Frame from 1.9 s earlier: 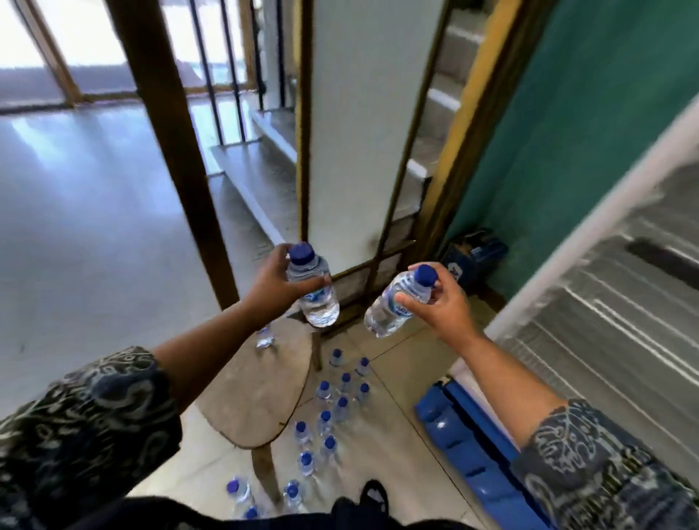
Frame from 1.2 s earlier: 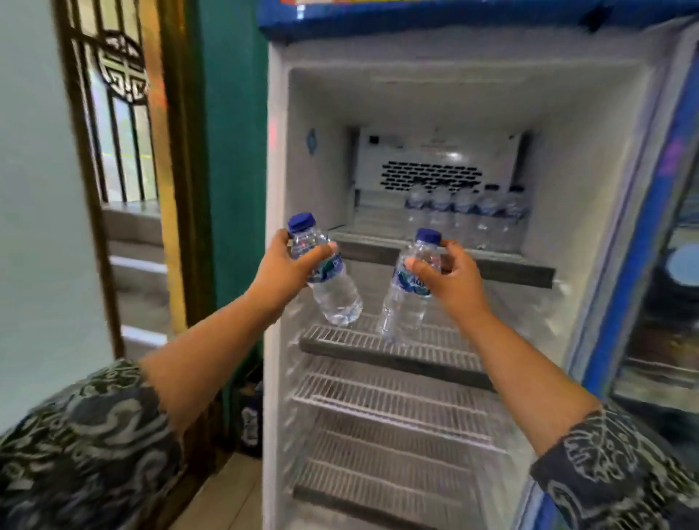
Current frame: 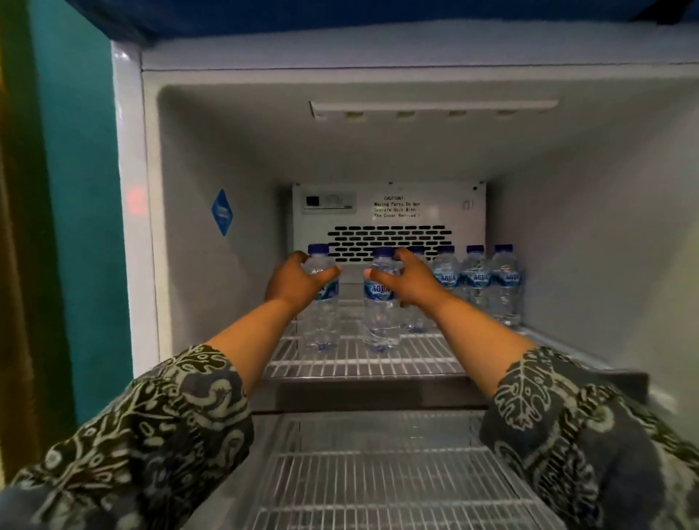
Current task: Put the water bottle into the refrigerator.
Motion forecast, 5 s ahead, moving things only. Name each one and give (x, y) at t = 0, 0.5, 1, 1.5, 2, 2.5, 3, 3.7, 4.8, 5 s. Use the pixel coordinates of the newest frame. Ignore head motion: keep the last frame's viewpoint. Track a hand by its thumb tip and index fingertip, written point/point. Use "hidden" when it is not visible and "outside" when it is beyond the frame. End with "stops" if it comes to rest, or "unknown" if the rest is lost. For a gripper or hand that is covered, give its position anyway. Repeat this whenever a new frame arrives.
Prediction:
clear water bottle with blue cap: (320, 297) (320, 300) (318, 300) (318, 300) (322, 301) (320, 295) (325, 291) (325, 291) (341, 308) (341, 308)
clear water bottle with blue cap: (381, 298) (382, 300) (360, 293) (355, 292) (355, 293) (355, 291) (356, 290) (356, 291) (380, 308) (380, 308)
left hand: (339, 268)/(316, 263) (337, 271)/(312, 265) (334, 273)/(313, 267) (335, 273)/(316, 266) (332, 271)/(315, 255) (326, 261)/(317, 258) (332, 262)/(315, 255) (332, 265)/(320, 256) outside/(268, 465) outside
right hand: (366, 269)/(392, 247) (373, 257)/(374, 251) (348, 259)/(351, 249) (345, 255)/(347, 251) (354, 251)/(350, 242) (351, 252)/(349, 242) (355, 245)/(349, 243) (354, 247)/(352, 243) (374, 474)/(360, 405) outside

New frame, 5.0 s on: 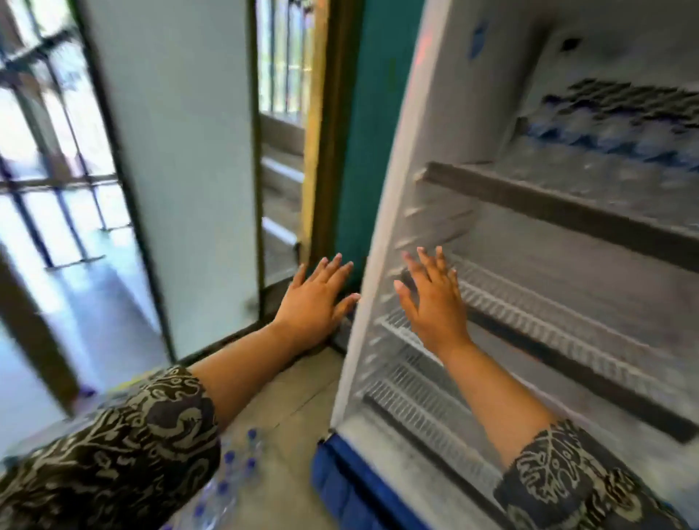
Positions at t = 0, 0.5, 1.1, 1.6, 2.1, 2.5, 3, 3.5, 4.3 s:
clear water bottle with blue cap: hidden (87, 409) (87, 409) (101, 432) outside outside outside outside (482, 360)
clear water bottle with blue cap: hidden outside outside outside outside outside outside outside (362, 320)
left hand: (356, 292)/(351, 258) (90, 437)/(82, 402) (28, 480)/(2, 465) (16, 511)/outside outside outside outside outside (386, 295)/(373, 275)
right hand: (398, 282)/(403, 255) (144, 402)/(163, 370) (78, 422)/(107, 383) (82, 444)/(110, 413) outside outside outside outside (470, 343)/(493, 319)

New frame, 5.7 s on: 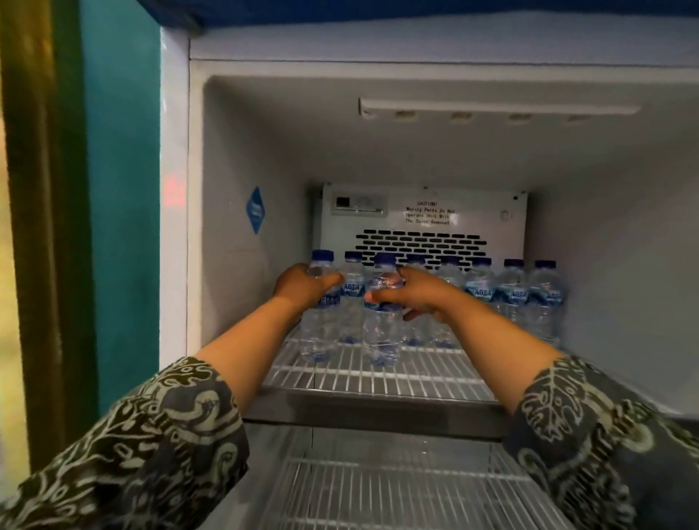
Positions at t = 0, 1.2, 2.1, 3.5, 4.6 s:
clear water bottle with blue cap: (383, 309) (380, 310) (380, 311) (380, 311) (311, 302)
clear water bottle with blue cap: (320, 307) (324, 296) (330, 292) (364, 292) (364, 292)
left hand: (343, 271)/(326, 274) (335, 260)/(313, 256) (334, 258)/(313, 254) (345, 231)/(326, 221) (334, 297)/(305, 262)
right hand: (367, 296)/(391, 270) (367, 263)/(365, 257) (364, 264)/(363, 258) (427, 224)/(413, 237) (355, 284)/(360, 248)

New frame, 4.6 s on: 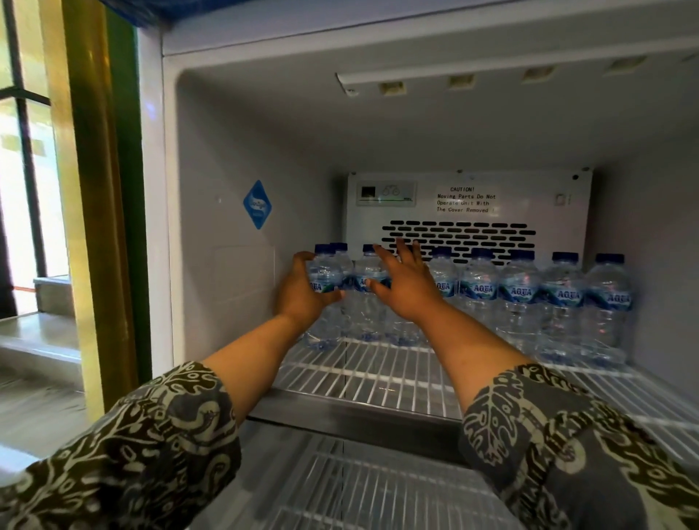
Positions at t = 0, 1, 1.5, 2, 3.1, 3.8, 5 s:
clear water bottle with blue cap: hidden hidden hidden hidden outside outside (535, 396)
left hand: (345, 293)/(317, 256) (347, 303)/(315, 255) (280, 376)/(264, 323) unknown
right hand: (368, 279)/(377, 240) (369, 273)/(379, 241) (343, 325)/(357, 285) outside outside outside (472, 281)/(484, 260)

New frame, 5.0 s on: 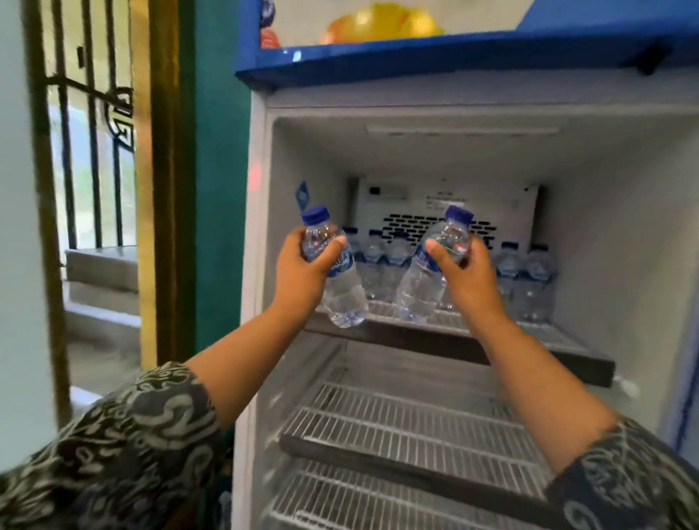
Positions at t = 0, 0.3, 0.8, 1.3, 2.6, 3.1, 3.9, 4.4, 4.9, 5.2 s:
clear water bottle with blue cap: (334, 268) (374, 257) (368, 269) (370, 271) (369, 265) stops
clear water bottle with blue cap: (434, 263) (440, 269) (414, 272) (411, 273) (396, 269) stops
left hand: (342, 240)/(328, 232) (378, 233)/(361, 227) (383, 248)/(360, 238) (389, 255)/(373, 230) (374, 279)/(365, 225) (371, 278)/(363, 225) (370, 279)/(362, 226) (367, 275)/(361, 234) outside/(281, 451) outside
right hand: (429, 241)/(439, 234) (425, 253)/(448, 239) (403, 254)/(418, 248) (403, 265)/(425, 246) (389, 282)/(406, 265) (386, 283)/(402, 267) (387, 284)/(406, 266) (395, 278)/(416, 268) (333, 477)/(341, 417) outside

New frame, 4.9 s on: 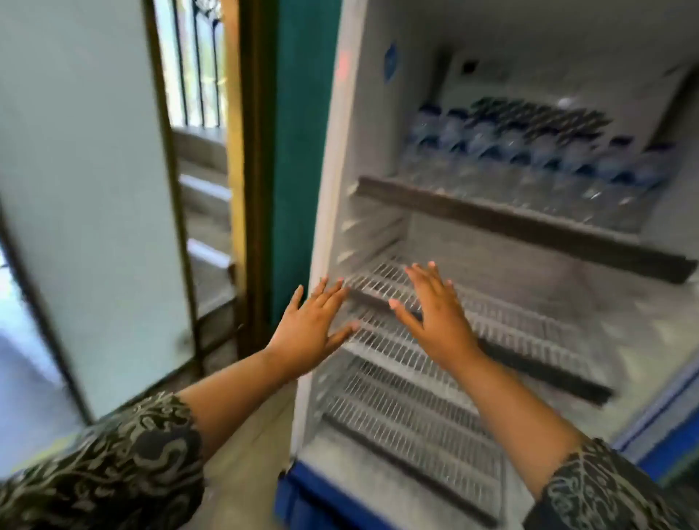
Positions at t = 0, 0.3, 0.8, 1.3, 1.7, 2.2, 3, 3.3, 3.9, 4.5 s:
clear water bottle with blue cap: hidden outside outside outside outside outside (250, 317) (409, 199) (513, 154) (515, 162)
clear water bottle with blue cap: hidden outside outside outside outside (202, 522) (351, 337) (513, 217) (566, 176) (563, 174)
left hand: (361, 323)/(352, 277) (212, 454)/(200, 405) outside outside outside outside (257, 278)/(264, 280) (414, 155)/(416, 158) (542, 109)/(510, 107) (552, 117)/(532, 116)
right hand: (392, 298)/(403, 262) (271, 436)/(284, 390) outside/(177, 496) outside outside outside/(207, 504) (353, 315)/(364, 294) (527, 180)/(547, 161) (568, 137)/(604, 130) (558, 143)/(588, 131)

